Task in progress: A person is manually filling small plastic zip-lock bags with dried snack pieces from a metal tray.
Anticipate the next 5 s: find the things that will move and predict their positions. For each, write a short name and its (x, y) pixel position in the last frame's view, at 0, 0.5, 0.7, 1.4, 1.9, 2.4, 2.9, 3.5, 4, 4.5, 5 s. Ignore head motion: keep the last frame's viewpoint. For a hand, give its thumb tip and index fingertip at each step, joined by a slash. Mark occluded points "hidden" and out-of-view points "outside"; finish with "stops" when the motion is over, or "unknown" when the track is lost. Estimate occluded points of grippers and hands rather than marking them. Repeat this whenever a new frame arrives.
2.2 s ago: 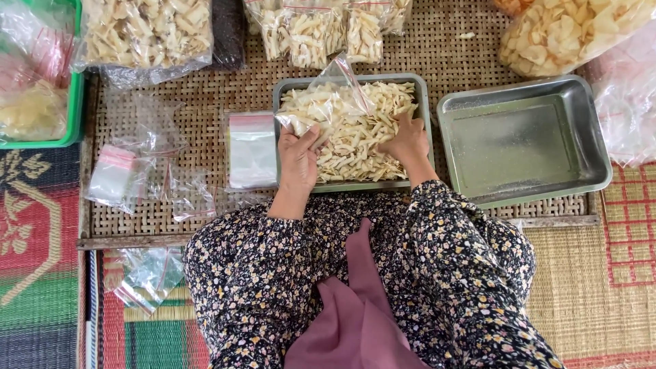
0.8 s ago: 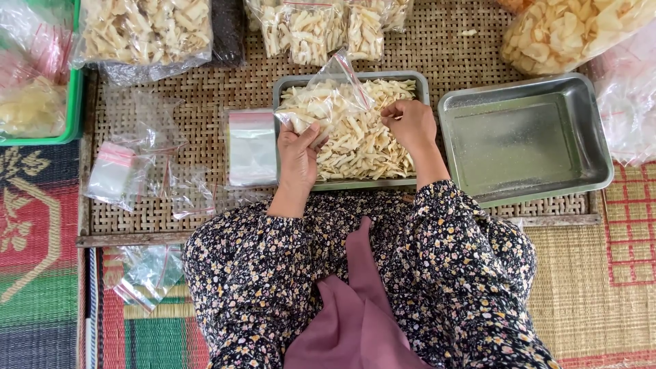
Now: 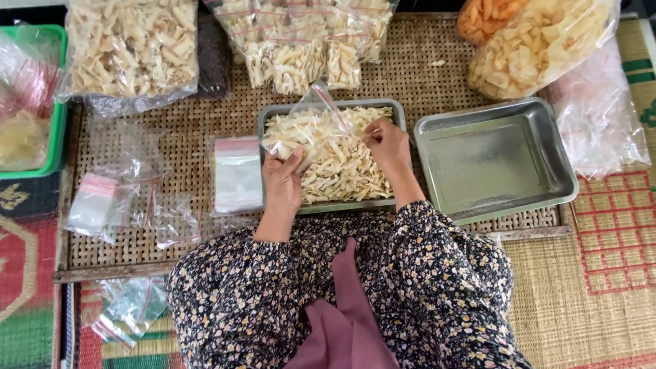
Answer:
small clear zip-lock bag of snack pieces: (305, 125) (305, 127) (305, 127) (304, 129) (307, 129) (307, 131) (309, 127) (321, 134) (325, 136) (317, 135) (303, 127)
pale dried snack piece: (362, 136) (362, 136) (362, 136) (358, 141) (358, 141) (365, 134) (366, 114) (370, 117) hidden hidden hidden
left hand: (300, 143)/(285, 141) (301, 147)/(286, 140) (301, 148)/(286, 143) (301, 150)/(287, 141) (303, 152)/(288, 141) (306, 154)/(290, 140) (305, 154)/(295, 143) (314, 158)/(306, 145) (324, 161)/(312, 146) (308, 152)/(299, 144) (299, 148)/(287, 140)
right hand: (364, 142)/(365, 134) (363, 142)/(364, 135) (363, 142)/(362, 136) (362, 144)/(362, 139) (362, 144)/(363, 140) (366, 140)/(365, 134) (371, 118)/(369, 111) (380, 112)/(382, 110) (345, 141)/(348, 131) (349, 119)/(349, 114) (354, 175)/(353, 166)

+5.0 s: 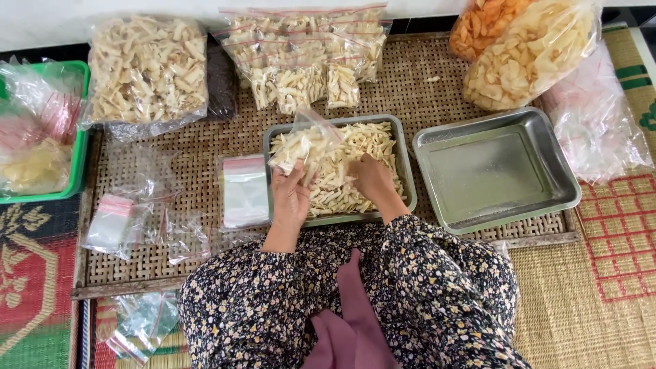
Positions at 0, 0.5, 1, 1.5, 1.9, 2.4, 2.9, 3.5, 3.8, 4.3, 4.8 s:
small clear zip-lock bag of snack pieces: (304, 142) (312, 143) (321, 148) (323, 150) (322, 148) (326, 150) (327, 157) (297, 144) stops
left hand: (301, 162)/(290, 155) (307, 164)/(298, 159) (318, 166)/(308, 159) (323, 167)/(313, 163) (319, 166)/(309, 163) (323, 169)/(312, 157) (324, 173)/(317, 164) (288, 161)/(278, 159) stops
right hand: (357, 187)/(355, 179) (372, 134)/(368, 129) (359, 139)/(361, 134) (354, 143)/(352, 140) (354, 141)/(354, 139) (354, 142)/(355, 142) (342, 154)/(347, 151) (361, 178)/(363, 158) (359, 164)/(355, 157) (366, 156)/(368, 153) (369, 154)/(368, 141)

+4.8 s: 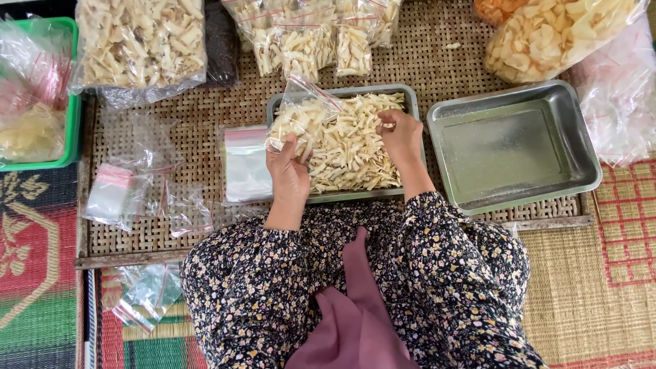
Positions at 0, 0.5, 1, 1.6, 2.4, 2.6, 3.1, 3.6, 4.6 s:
small clear zip-lock bag of snack pieces: (300, 116) (301, 115) (302, 115) (301, 114) (315, 115) (318, 116) (336, 127) (333, 121) (312, 117)
left hand: (292, 132)/(281, 134) (292, 133)/(282, 135) (291, 133)/(282, 134) (293, 131)/(282, 134) (302, 135)/(296, 136) (305, 134)/(300, 135) (332, 142)/(320, 146) (323, 137)/(310, 138) (308, 136)/(293, 137)
right hand: (379, 130)/(379, 116) (355, 148)/(353, 131) (332, 180)/(327, 141) (376, 140)/(366, 128) (382, 132)/(378, 126) (379, 127)/(378, 121) (371, 122)/(372, 116) (375, 111)/(376, 94) (376, 124)/(379, 123)

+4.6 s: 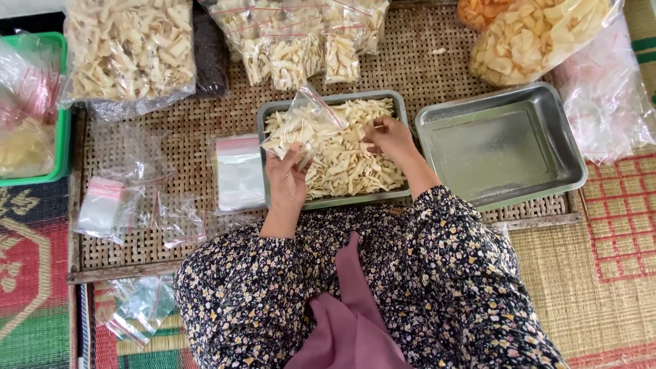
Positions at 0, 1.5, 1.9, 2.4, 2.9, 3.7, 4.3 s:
small clear zip-lock bag of snack pieces: (301, 124) (335, 131) (334, 137) (311, 124) (310, 126) (305, 123) (319, 123)
left hand: (298, 142)/(283, 144) (322, 153)/(313, 149) (324, 154)/(315, 150) (301, 145)/(291, 143) (303, 146)/(290, 142) (297, 145)/(284, 146) (312, 144)/(300, 143)
right hand: (365, 129)/(369, 128) (358, 116)/(360, 113) (345, 120)/(369, 97) (387, 132)/(388, 123) (361, 157)/(367, 142) (361, 143)/(362, 126) (371, 119)/(367, 122)

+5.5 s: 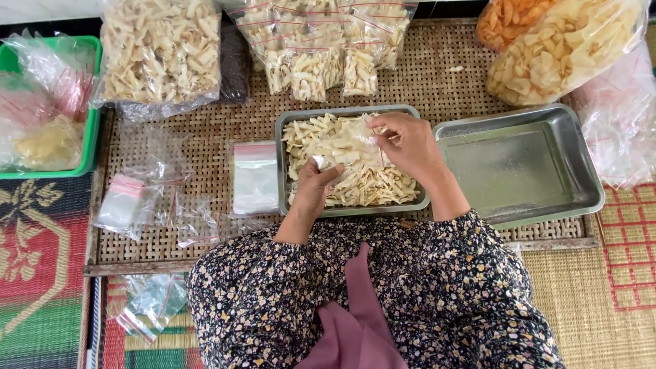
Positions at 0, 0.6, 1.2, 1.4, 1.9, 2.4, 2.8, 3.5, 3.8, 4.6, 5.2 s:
small clear zip-lock bag of snack pieces: (347, 145) (314, 134) (320, 133) (323, 134) (337, 136) (339, 142) (313, 133) (315, 133) (315, 132) (332, 135) (341, 143)
left hand: (343, 166)/(331, 161) (310, 154)/(302, 151) (315, 157)/(311, 153) (317, 157)/(313, 153) (331, 159)/(326, 156) (334, 163)/(329, 159) (308, 156)/(301, 153) (309, 153)/(300, 151) (310, 155)/(301, 152) (325, 157)/(319, 153) (341, 164)/(331, 159)
right hand: (377, 137)/(368, 129) (357, 196)/(345, 159) (379, 155)/(378, 153) (384, 133)/(380, 130) (378, 127)/(375, 124) (366, 127)/(359, 121) (349, 187)/(338, 164) (381, 153)/(383, 144) (379, 147)/(383, 145) (386, 126)/(385, 119) (380, 146)/(374, 145)

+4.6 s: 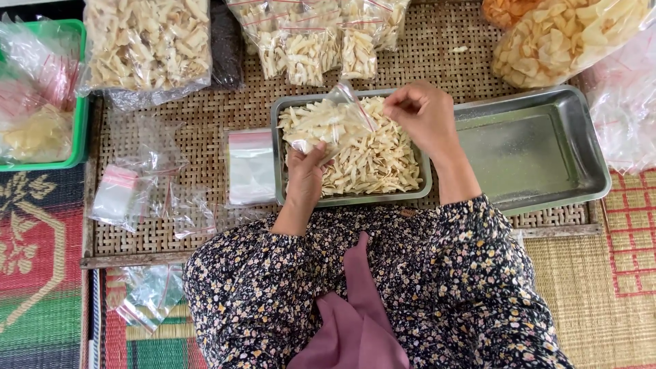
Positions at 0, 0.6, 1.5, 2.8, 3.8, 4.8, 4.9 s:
small clear zip-lock bag of snack pieces: (330, 122) (339, 131) (314, 117) (308, 114) (310, 113) (320, 122) (329, 124)
left hand: (323, 145)/(317, 141) (339, 153)/(330, 147) (310, 136)/(302, 132) (302, 139)/(294, 138) (303, 137)/(297, 138) (318, 143)/(313, 141) (326, 141)/(316, 138)
right hand: (387, 112)/(386, 104) (380, 134)/(374, 133) (378, 125)/(375, 113) (377, 143)/(377, 134) (363, 151)/(360, 145) (365, 109)/(368, 102) (367, 114)/(363, 109)

